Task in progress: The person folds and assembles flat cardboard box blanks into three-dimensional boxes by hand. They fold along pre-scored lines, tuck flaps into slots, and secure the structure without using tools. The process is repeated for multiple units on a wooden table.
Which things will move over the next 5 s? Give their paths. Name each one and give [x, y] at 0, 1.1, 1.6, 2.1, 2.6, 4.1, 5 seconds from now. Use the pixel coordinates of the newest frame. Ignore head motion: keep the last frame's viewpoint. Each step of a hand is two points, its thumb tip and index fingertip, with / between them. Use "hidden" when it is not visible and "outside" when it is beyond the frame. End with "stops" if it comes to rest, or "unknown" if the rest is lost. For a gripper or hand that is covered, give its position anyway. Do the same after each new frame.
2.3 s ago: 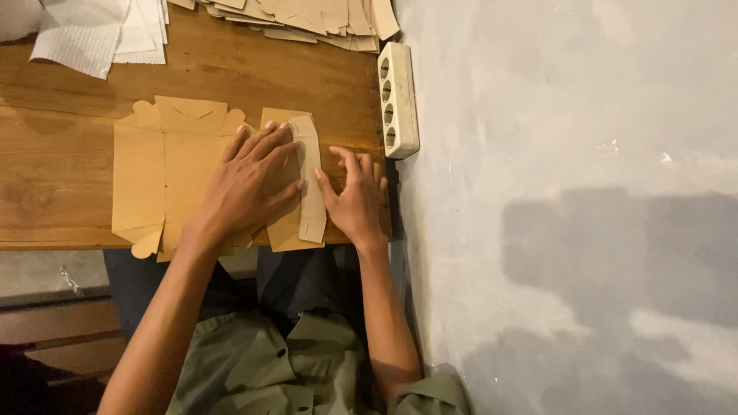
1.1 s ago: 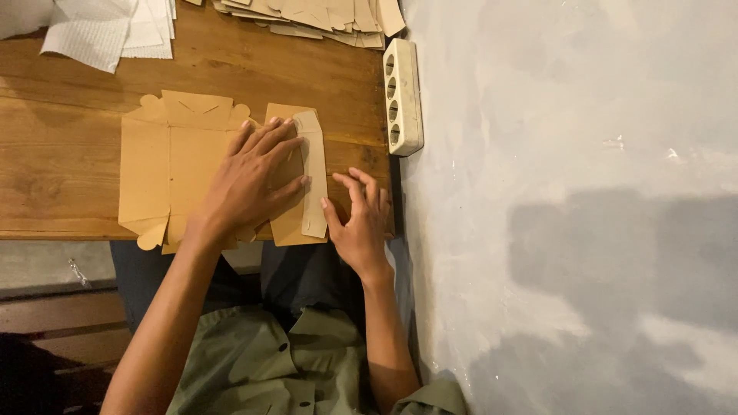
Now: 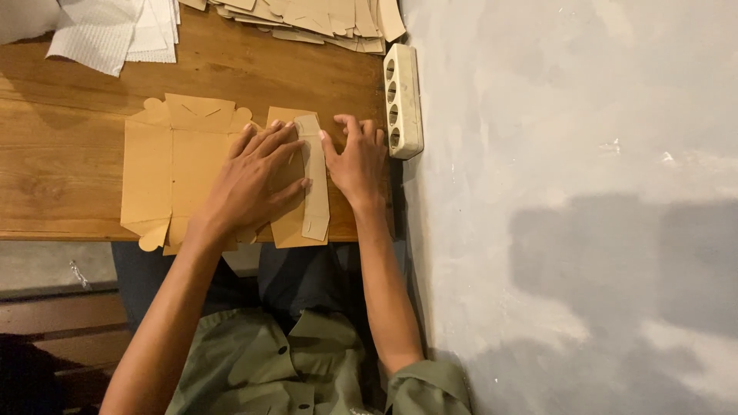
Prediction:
flat brown cardboard box blank: [221, 173] [224, 180] [228, 181] [233, 178] [289, 114] [270, 135] [270, 134]
left hand: [306, 189]/[306, 145] [292, 191]/[299, 153] [277, 296]/[279, 272] [192, 245]/[224, 242] [288, 101]/[298, 100] [306, 226]/[298, 218] [303, 221]/[301, 217]
right hand: [322, 134]/[336, 122] [325, 192]/[333, 175] [350, 183]/[330, 133] [339, 203]/[339, 186] [296, 204]/[300, 195] [308, 216]/[319, 183] [308, 218]/[322, 184]

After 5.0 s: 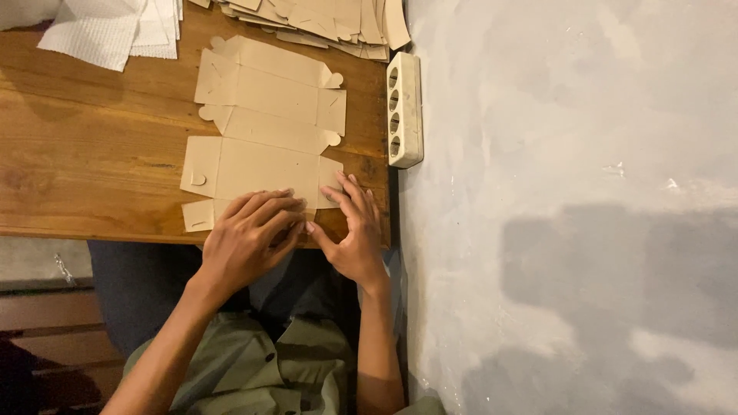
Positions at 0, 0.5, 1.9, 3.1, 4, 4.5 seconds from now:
right hand: [306, 224]/[321, 189] [311, 203]/[320, 189] [309, 210]/[315, 192] [315, 206]/[316, 192] [309, 226]/[315, 196] [316, 207]/[317, 191]

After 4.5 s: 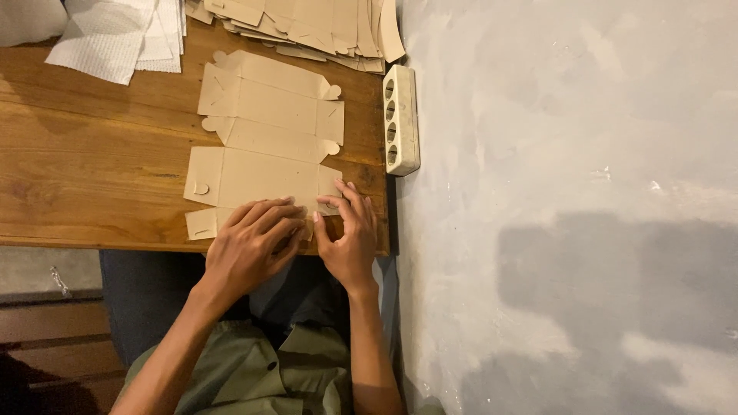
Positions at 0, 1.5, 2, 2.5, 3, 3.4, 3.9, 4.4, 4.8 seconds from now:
left hand: [300, 234]/[300, 226] [209, 219]/[207, 215] [185, 240]/[180, 227] [229, 254]/[220, 218] [213, 237]/[218, 207] [224, 231]/[222, 192] [223, 210]/[219, 170] [224, 226]/[221, 176] [220, 210]/[222, 174]
right hand: [316, 214]/[317, 199] [304, 225]/[314, 206] [301, 232]/[289, 211] [276, 226]/[263, 205] [230, 226]/[275, 187] [242, 228]/[279, 187] [244, 218]/[275, 186] [238, 219]/[274, 184] [237, 219]/[273, 185]

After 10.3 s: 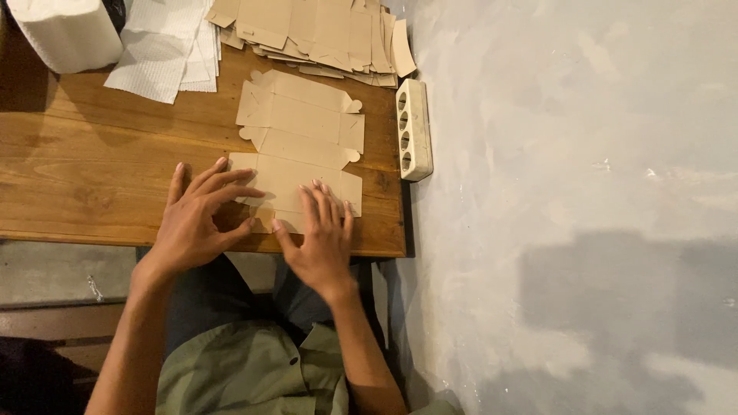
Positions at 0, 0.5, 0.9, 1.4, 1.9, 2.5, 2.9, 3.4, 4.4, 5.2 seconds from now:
left hand: [257, 224]/[260, 196] [239, 230]/[249, 208] [254, 225]/[248, 210] [255, 199]/[224, 210] [262, 211]/[260, 200] [333, 238]/[327, 202] stops
right hand: [271, 222]/[298, 190] [342, 226]/[328, 225] [354, 222]/[345, 205] [350, 209]/[354, 200] [341, 209]/[340, 195] [340, 201]/[340, 185] [337, 196]/[342, 181] [340, 216]/[339, 190] [339, 202]/[340, 185] [338, 203]/[340, 185]

